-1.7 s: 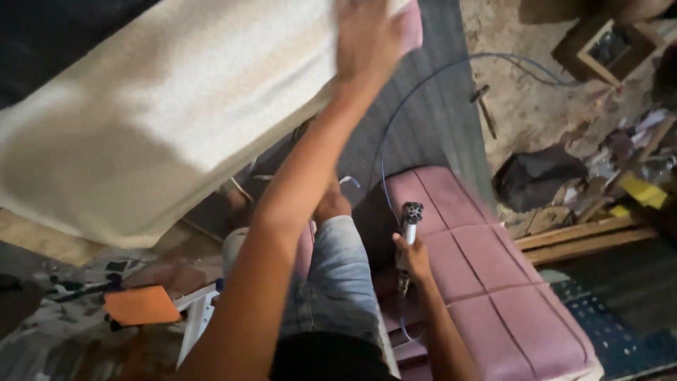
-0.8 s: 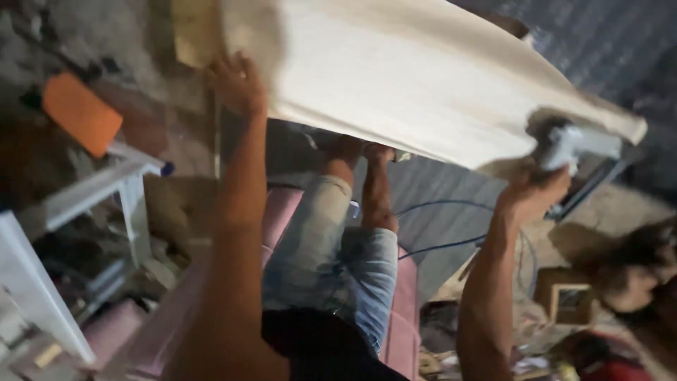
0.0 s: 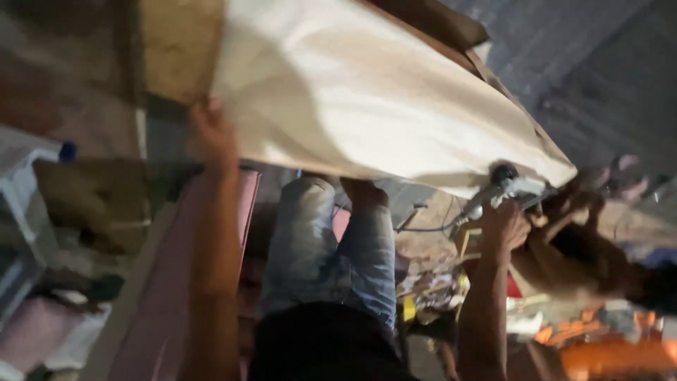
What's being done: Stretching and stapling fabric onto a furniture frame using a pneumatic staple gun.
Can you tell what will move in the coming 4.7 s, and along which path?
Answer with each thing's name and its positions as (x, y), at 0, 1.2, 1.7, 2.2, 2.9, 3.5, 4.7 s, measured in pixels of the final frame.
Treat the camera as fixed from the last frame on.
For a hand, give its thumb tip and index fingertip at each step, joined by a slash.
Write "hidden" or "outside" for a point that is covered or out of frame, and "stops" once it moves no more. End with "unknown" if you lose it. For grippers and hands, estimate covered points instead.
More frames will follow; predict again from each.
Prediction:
grey pneumatic staple gun: (510, 190) (519, 196) (516, 184) (514, 122) (382, 18) (641, 162) (514, 98)
cream upholstery fabric: (370, 106) (385, 126) (405, 120) (385, 95) (344, 95) (377, 98) (382, 121)
left hand: (214, 104)/(200, 99) (352, 131)/(341, 107) (339, 79)/(337, 53) (332, 72)/(328, 34) (321, 67)/(323, 29) (487, 89)/(475, 72) (400, 73)/(390, 63)
right hand: (488, 197)/(504, 204) (363, 120)/(378, 84) (478, 198)/(505, 192) (503, 161)/(501, 153) (376, 30)/(377, 40) (646, 169)/(635, 173) (504, 93)/(493, 104)

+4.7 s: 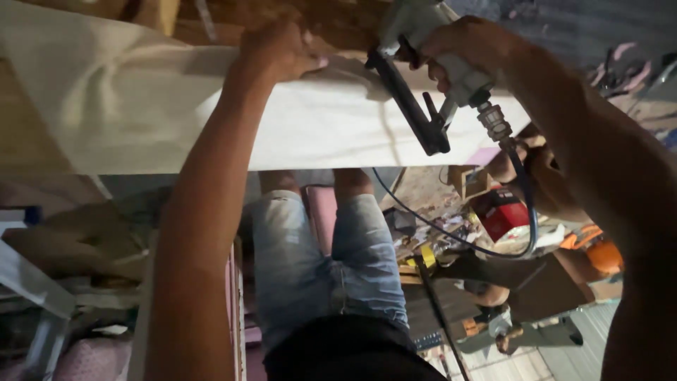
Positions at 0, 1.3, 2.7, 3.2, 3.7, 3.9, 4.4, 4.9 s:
grey pneumatic staple gun: (428, 64) (389, 147) hidden hidden (334, 127) (371, 132) (344, 133) (399, 147)
cream upholstery fabric: (296, 122) (317, 126) (233, 78) (260, 34) (235, 11) (243, 17) (357, 129) (348, 137)
left hand: (311, 47)/(297, 37) (9, 94)/outside (25, 26)/outside outside outside (18, 20)/outside (413, 36)/(457, 3) unknown
right hand: (428, 47)/(421, 63) (367, 163)/(382, 150) unknown

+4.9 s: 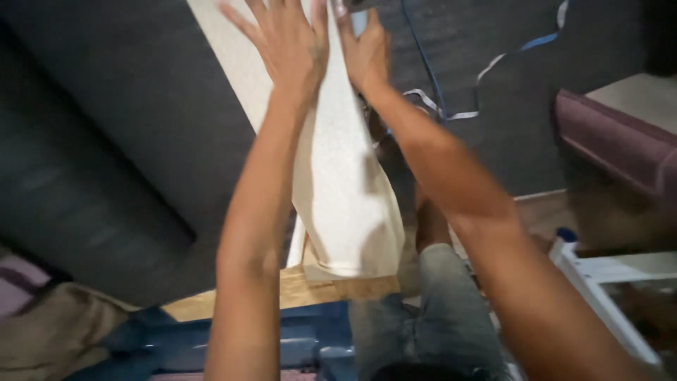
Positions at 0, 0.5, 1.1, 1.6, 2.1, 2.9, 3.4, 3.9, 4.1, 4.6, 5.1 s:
grey pneumatic staple gun: (358, 16) outside (383, 21) (362, 43) (369, 63) (392, 54) (403, 80) (378, 88) (371, 95) (396, 92) (401, 114)
cream upholstery fabric: (333, 143) (364, 118) (371, 115) (342, 138) (336, 157) (380, 131) (377, 137) (349, 166) (367, 183) (345, 99) (337, 107)
right hand: (342, 10)/(361, 9) (357, 0)/outside (385, 44)/(375, 36) (347, 54)/(354, 43) (355, 60)/(372, 47) (392, 74)/(386, 69) (394, 103)/(390, 95) (364, 87)/(381, 75) (362, 92)/(376, 89) (391, 107)/(393, 102) (403, 138)/(397, 132)

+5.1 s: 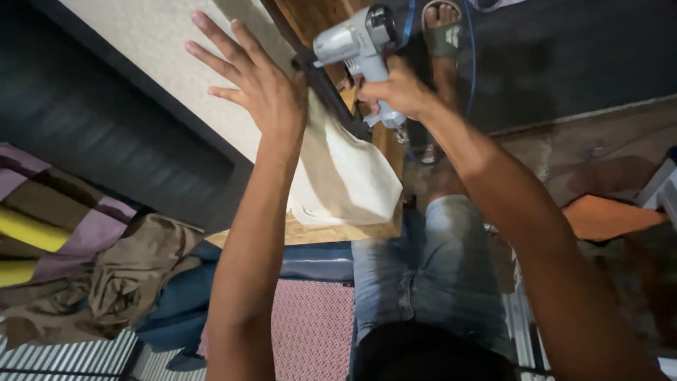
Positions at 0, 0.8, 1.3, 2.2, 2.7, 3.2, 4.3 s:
grey pneumatic staple gun: (358, 61) (372, 102) (378, 120) (374, 84) (384, 101) (398, 139) (398, 103)
cream upholstery fabric: (233, 90) (335, 178) (348, 158) (285, 139) (331, 161) (313, 175) (298, 144)
left hand: (295, 64)/(233, 19) (330, 141)/(316, 120) unknown

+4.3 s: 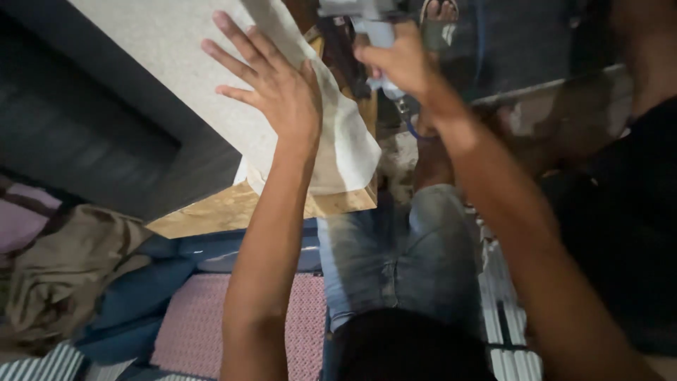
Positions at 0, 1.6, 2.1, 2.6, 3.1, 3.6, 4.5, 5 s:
grey pneumatic staple gun: (365, 32) hidden (335, 65) (377, 83) (391, 97) (179, 39) outside outside
cream upholstery fabric: (238, 74) (277, 133) (259, 99) (261, 79) (260, 78) (264, 100) (210, 35) (224, 51)
left hand: (309, 59)/(247, 22) (353, 155)/(344, 128) (325, 94)/(283, 83) (328, 99)/(277, 75) (347, 106)/(283, 74) (384, 137)/(346, 117) (253, 182)/(227, 171) (258, 202)/(228, 187)

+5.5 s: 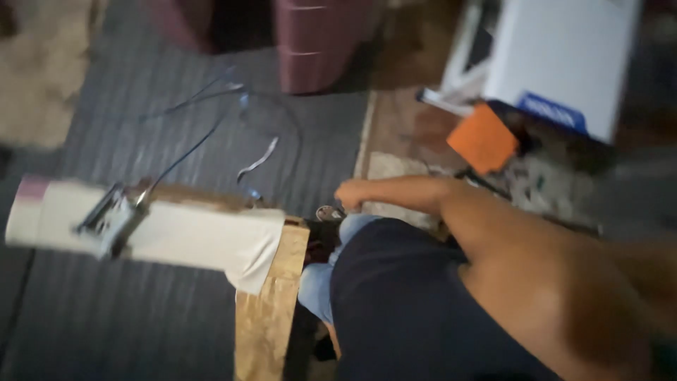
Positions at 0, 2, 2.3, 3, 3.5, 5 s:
left hand: (318, 315)/(321, 316) (253, 306)/(252, 306) (278, 304)/(281, 306) (250, 225)/(253, 223) (225, 172)/(230, 175) outside/(18, 45)

